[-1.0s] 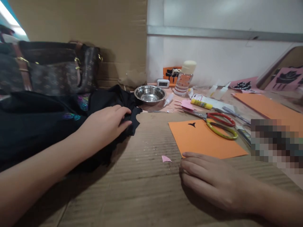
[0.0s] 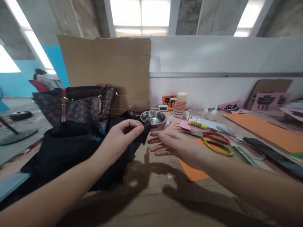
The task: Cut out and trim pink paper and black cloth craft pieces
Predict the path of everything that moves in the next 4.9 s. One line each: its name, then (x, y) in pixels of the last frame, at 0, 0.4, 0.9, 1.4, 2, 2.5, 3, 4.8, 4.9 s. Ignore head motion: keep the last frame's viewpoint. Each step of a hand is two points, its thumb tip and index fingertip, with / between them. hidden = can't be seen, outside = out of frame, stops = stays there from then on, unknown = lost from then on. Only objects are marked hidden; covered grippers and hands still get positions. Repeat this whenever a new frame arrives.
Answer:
black cloth scrap: (141, 136) (156, 161) (161, 148) (166, 161) outside (184, 209) (175, 192) (178, 194) (172, 187)
left hand: (144, 126)/(140, 131) (148, 135)/(144, 146) (149, 138)/(149, 136) (145, 159)/(162, 138) (173, 209)/(186, 211) (172, 208)/(172, 199) (162, 182)/(157, 187) unknown
right hand: (157, 133)/(149, 139) (147, 140)/(148, 139) (164, 146)/(158, 136) (174, 136)/(177, 133) (189, 190)/(192, 192) (187, 194)/(183, 193) (181, 177)/(178, 177) (183, 178)/(186, 184) (178, 172)/(179, 175)

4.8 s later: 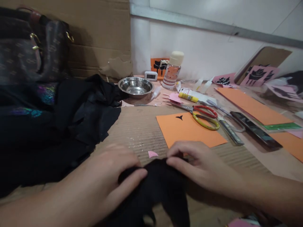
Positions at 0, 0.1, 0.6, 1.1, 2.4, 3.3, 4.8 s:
black cloth scrap: (159, 180) (153, 169) (152, 161) (151, 162) (148, 160) (146, 163) (148, 159)
right hand: (167, 162)/(169, 168) (161, 152)/(162, 155) (159, 141)/(159, 137) (171, 211)/(158, 171) (174, 209)/(155, 165) outside/(155, 160) (177, 225)/(158, 156)

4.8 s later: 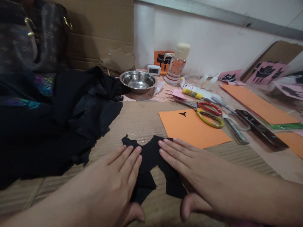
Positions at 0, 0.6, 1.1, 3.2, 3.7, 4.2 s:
black cloth scrap: (151, 156) (161, 158) (153, 153) (154, 146) (151, 148) (153, 151)
left hand: (147, 207)/(141, 160) (150, 215)/(159, 162) (140, 181)/(154, 163) unknown
right hand: (179, 222)/(160, 153) (184, 213)/(165, 153) (171, 198)/(152, 159) (167, 169)/(156, 155) (167, 176)/(154, 161) (168, 183)/(159, 164)

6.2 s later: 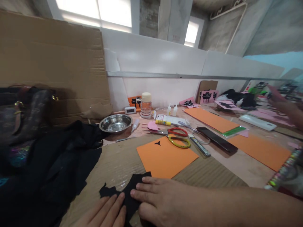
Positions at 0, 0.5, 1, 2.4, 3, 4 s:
small pink paper piece: hidden hidden hidden (127, 153) (135, 132) (132, 147)
black cloth scrap: (128, 195) (130, 195) (131, 193) (125, 155) (134, 141) (133, 149)
right hand: outside/(143, 211) outside/(140, 209) (147, 217)/(136, 207) (122, 145)/(117, 144) (139, 117)/(133, 128) (134, 144)/(128, 134)

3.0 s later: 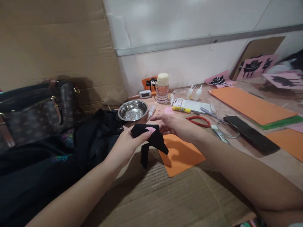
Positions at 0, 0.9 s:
small pink paper piece: (151, 130) (149, 143)
black cloth scrap: (151, 139) (150, 145)
left hand: (154, 131)/(154, 128) (150, 139)/(149, 134)
right hand: (156, 116)/(149, 124) (151, 141)/(145, 129)

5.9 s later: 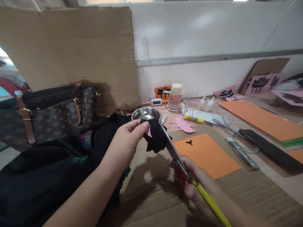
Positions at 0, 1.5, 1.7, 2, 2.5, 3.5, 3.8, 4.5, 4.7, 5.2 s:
small pink paper piece: (149, 131) (149, 130) (148, 128) (148, 128) (145, 126) (149, 121) (152, 124) (150, 122) (151, 123) (158, 128)
black cloth scrap: (155, 136) (153, 135) (153, 134) (152, 134) (151, 132) (152, 127) (155, 130) (154, 129) (154, 129) (158, 133)
left hand: (151, 121)/(149, 133) (152, 122)/(153, 132) (148, 118)/(151, 129) (151, 119)/(151, 129) (143, 114)/(149, 122) (156, 124)/(155, 118) (158, 126)/(157, 121) (158, 124)/(158, 119) (159, 125)/(157, 118) (165, 131)/(163, 123)

